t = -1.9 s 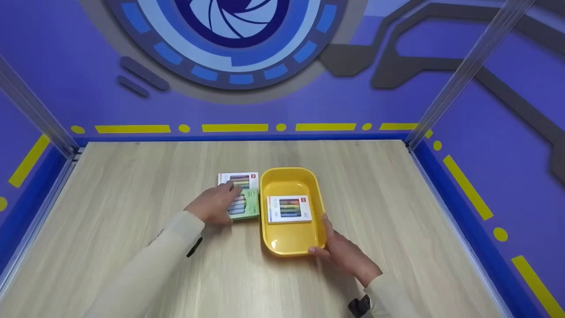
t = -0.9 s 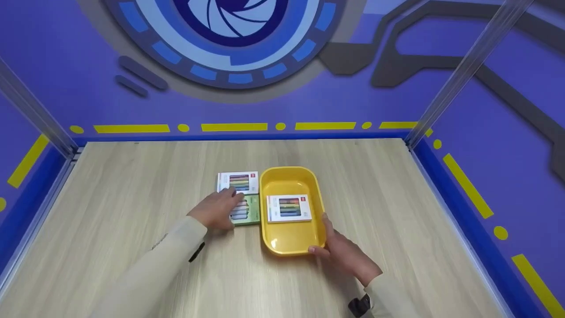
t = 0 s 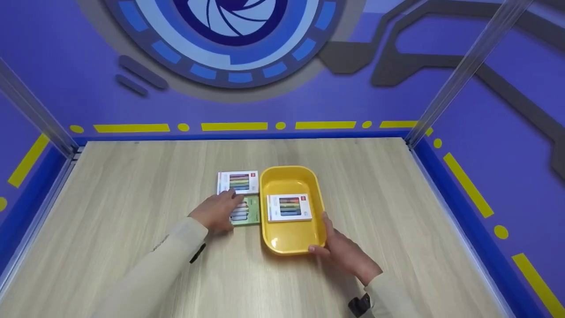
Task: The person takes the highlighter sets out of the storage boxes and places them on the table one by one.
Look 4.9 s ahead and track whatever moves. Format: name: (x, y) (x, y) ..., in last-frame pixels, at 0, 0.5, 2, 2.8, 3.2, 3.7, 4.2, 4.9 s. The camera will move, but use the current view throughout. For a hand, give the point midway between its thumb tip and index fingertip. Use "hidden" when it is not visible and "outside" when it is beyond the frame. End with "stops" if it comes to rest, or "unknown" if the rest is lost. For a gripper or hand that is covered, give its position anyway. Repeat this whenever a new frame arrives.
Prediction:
left hand: (242, 213) (245, 213) (263, 202) (270, 203) (274, 204) (280, 206) (284, 208) (286, 209)

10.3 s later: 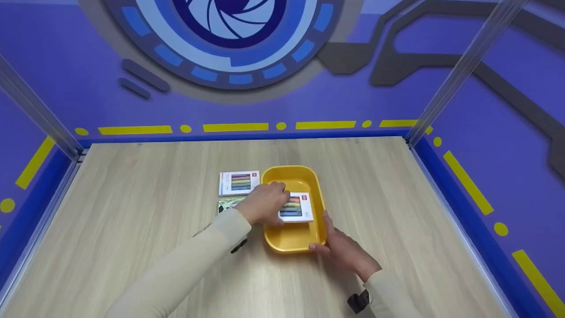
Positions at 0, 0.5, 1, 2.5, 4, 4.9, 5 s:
white highlighter set: (290, 207) (287, 208) (284, 209) (273, 211) (259, 217) (249, 223) (247, 224)
left hand: (289, 214) (287, 215) (285, 215) (275, 216) (262, 220) (250, 226) (250, 228)

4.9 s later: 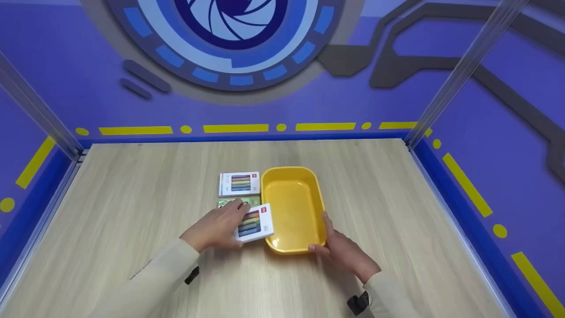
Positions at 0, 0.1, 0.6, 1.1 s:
white highlighter set: (249, 223) (247, 225) (242, 227) (236, 232)
left hand: (250, 227) (249, 228) (245, 231) (239, 236)

